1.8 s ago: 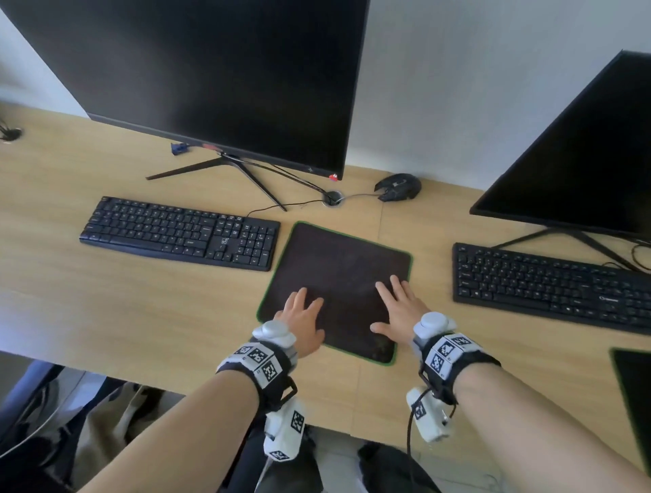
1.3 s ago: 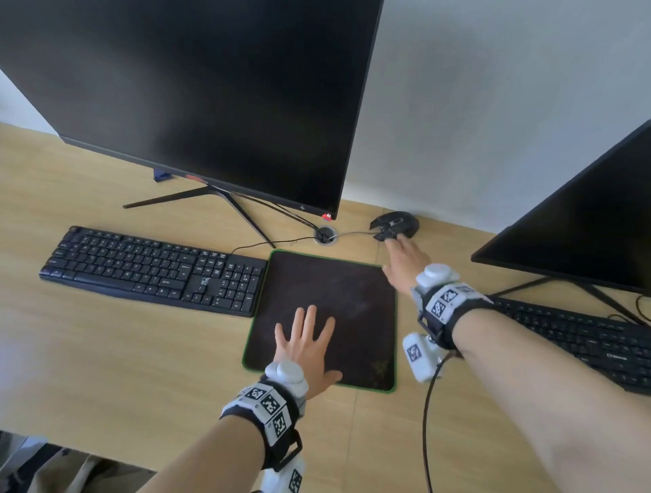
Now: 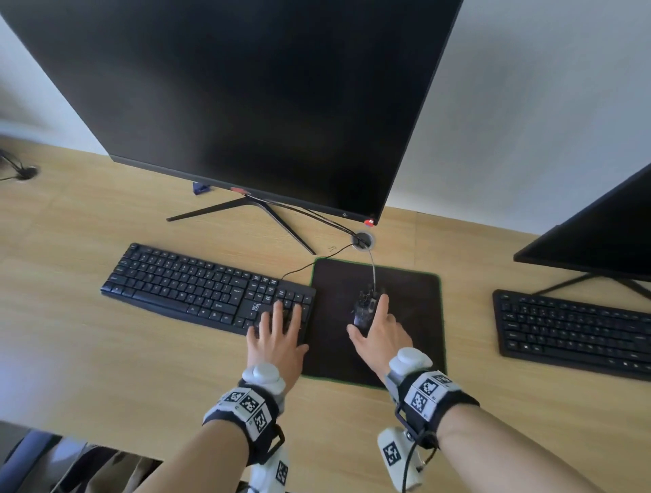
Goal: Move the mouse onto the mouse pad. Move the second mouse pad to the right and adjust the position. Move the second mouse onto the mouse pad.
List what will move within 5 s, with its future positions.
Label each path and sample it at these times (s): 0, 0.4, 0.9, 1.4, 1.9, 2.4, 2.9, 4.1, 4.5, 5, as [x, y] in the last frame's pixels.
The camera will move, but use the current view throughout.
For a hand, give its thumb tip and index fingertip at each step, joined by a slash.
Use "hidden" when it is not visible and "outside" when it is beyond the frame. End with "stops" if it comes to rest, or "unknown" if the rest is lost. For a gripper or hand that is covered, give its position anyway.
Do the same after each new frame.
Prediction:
black mouse pad with green edge: [376, 321] [376, 321] [445, 257] [442, 200] stops
black wired mouse: [367, 310] [448, 295] [440, 194] [440, 194] [440, 194] [440, 194] hidden hidden hidden hidden
black mouse pad with green edge: [241, 306] [241, 306] [241, 306] [241, 306] [241, 306] [241, 306] [455, 295] [474, 263] [466, 257] [446, 245]
black mouse with gold pattern: hidden hidden hidden [469, 174] [469, 174] [469, 174] [469, 174] [469, 174] [471, 164] [516, 143]
black keyboard: [207, 292] [288, 265] [305, 260] [285, 276] [285, 276] hidden hidden hidden hidden hidden
black keyboard with white logo: [578, 333] [578, 333] [578, 333] [578, 333] [578, 333] [578, 333] [578, 333] [405, 209] [413, 202] [390, 220]
left hand: [316, 341]/[304, 300] [376, 325]/[359, 282] [384, 290]/[354, 261] [408, 275]/[390, 258] [416, 259]/[400, 251] [411, 283]/[398, 277] [428, 291]/[413, 286] [407, 270]/[389, 243] [425, 272]/[405, 243] [471, 266]/[440, 244]
right hand: [361, 321]/[399, 291] [408, 320]/[442, 292] [427, 311]/[442, 279] [416, 282]/[419, 269] [419, 266]/[413, 255] [413, 285]/[408, 274] [433, 291]/[429, 279] [450, 265]/[456, 247] [418, 220]/[425, 202] [445, 204]/[450, 196]

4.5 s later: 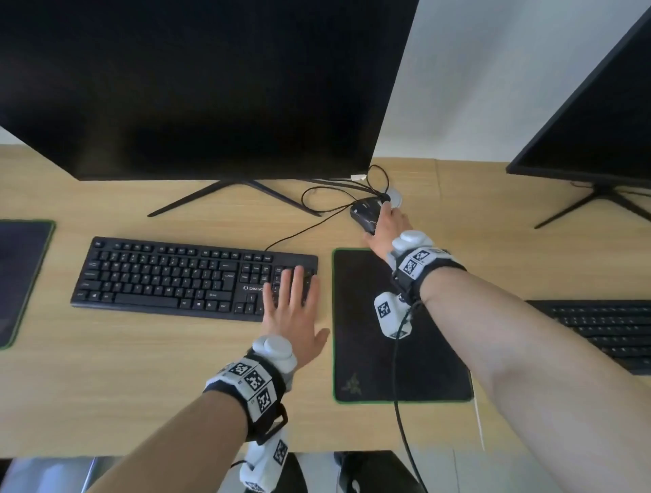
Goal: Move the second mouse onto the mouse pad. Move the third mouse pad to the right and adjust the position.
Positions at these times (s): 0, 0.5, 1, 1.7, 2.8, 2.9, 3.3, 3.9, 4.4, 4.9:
black mouse pad with green edge: [397, 325] [378, 294] [376, 289] [645, 351] outside outside outside stops
black mouse with gold pattern: [369, 215] [437, 222] [441, 298] outside outside outside outside stops
black keyboard with white logo: [195, 278] [134, 307] [134, 307] [519, 346] outside outside outside outside hidden hidden
black keyboard with orange logo: [605, 331] [605, 331] [605, 331] [605, 331] [605, 331] [605, 331] [605, 331] [605, 331] [650, 311] outside
left hand: [328, 328]/[314, 276] [401, 339]/[373, 288] [346, 320]/[345, 263] [528, 390]/[512, 315] outside outside outside outside outside outside
right hand: [364, 236]/[386, 210] [392, 233]/[413, 217] [391, 271]/[420, 257] outside outside outside outside outside outside outside

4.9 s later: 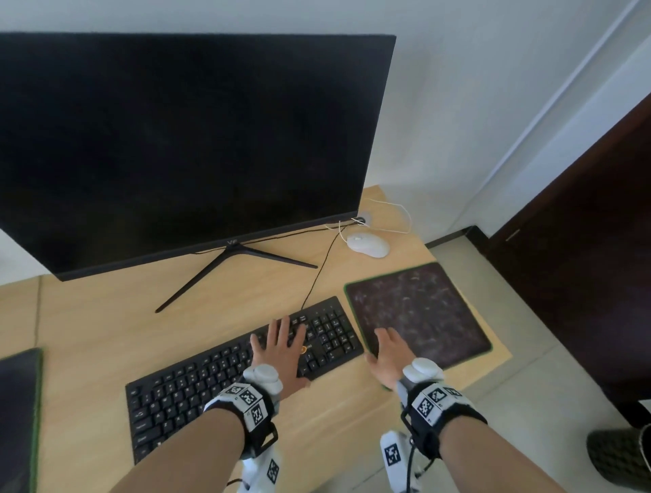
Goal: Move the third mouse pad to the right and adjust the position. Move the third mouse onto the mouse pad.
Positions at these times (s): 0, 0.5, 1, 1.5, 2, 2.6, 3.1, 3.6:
mottled dark mouse pad: [417, 317] [401, 342] [385, 373] [227, 436] [179, 409] [164, 347] [218, 283] [218, 283]
white wired mouse: [368, 245] [368, 245] [368, 245] [270, 264] [223, 353] [171, 300] [190, 253] [403, 222]
black keyboard with orange logo: [246, 374] [212, 368] [173, 380] [23, 383] [23, 383] [23, 383] outside [100, 179]
left hand: [309, 376]/[299, 320] [278, 374]/[275, 312] [241, 389]/[240, 320] [257, 379]/[250, 332] [202, 398]/[192, 330] [160, 352]/[123, 284] [90, 282]/[49, 220] [172, 258]/[129, 183]
right hand: [367, 352]/[377, 330] [354, 363]/[377, 325] [335, 332]/[355, 306] [265, 278]/[293, 254] [193, 366]/[245, 358] [137, 320]/[212, 268] [161, 273]/[190, 228] [261, 273]/[277, 231]

